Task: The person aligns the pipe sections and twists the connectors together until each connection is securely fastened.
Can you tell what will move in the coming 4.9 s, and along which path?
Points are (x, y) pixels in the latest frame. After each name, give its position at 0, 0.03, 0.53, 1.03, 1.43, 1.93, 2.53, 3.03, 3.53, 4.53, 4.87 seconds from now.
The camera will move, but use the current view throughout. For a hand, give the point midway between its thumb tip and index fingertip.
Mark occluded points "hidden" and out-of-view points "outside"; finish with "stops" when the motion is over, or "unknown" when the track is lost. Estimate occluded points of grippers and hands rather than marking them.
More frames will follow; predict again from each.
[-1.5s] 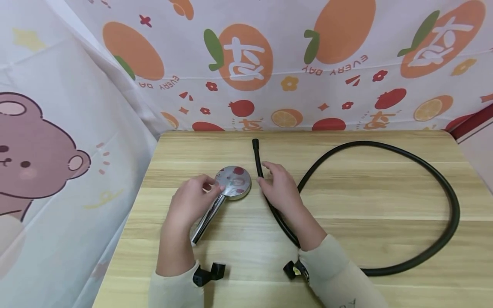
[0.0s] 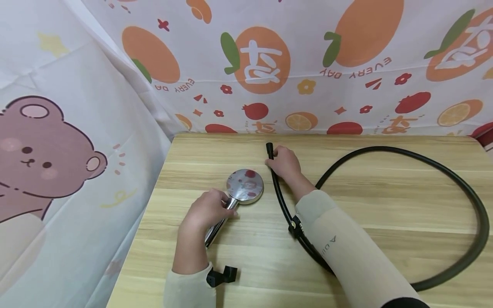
chrome handheld shower head: (234, 202) (234, 202) (235, 203) (241, 186) (235, 173) (241, 167) (231, 161) (226, 161) stops
black flexible shower hose: (484, 226) (484, 226) outside outside outside outside outside (482, 177) (484, 181) (489, 186) (490, 187)
left hand: (221, 213) (221, 213) (220, 214) (227, 202) (227, 183) (235, 168) (223, 160) (220, 160) (217, 161) (219, 160) (224, 160)
right hand: (257, 158) (257, 158) (263, 155) (271, 164) (276, 175) (280, 178) (270, 174) (266, 180) (262, 186) stops

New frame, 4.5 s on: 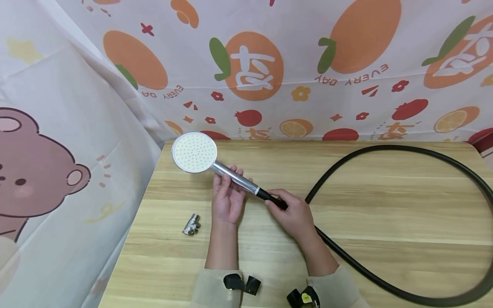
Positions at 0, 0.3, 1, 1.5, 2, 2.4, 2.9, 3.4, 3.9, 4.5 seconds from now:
black flexible shower hose: (491, 199) (492, 200) outside outside outside outside stops
left hand: (210, 169) (216, 169) (219, 169) stops

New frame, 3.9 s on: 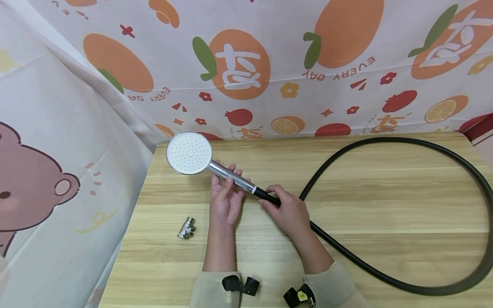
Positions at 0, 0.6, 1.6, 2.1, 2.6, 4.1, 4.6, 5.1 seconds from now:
black flexible shower hose: (490, 198) (491, 198) (492, 200) outside outside outside stops

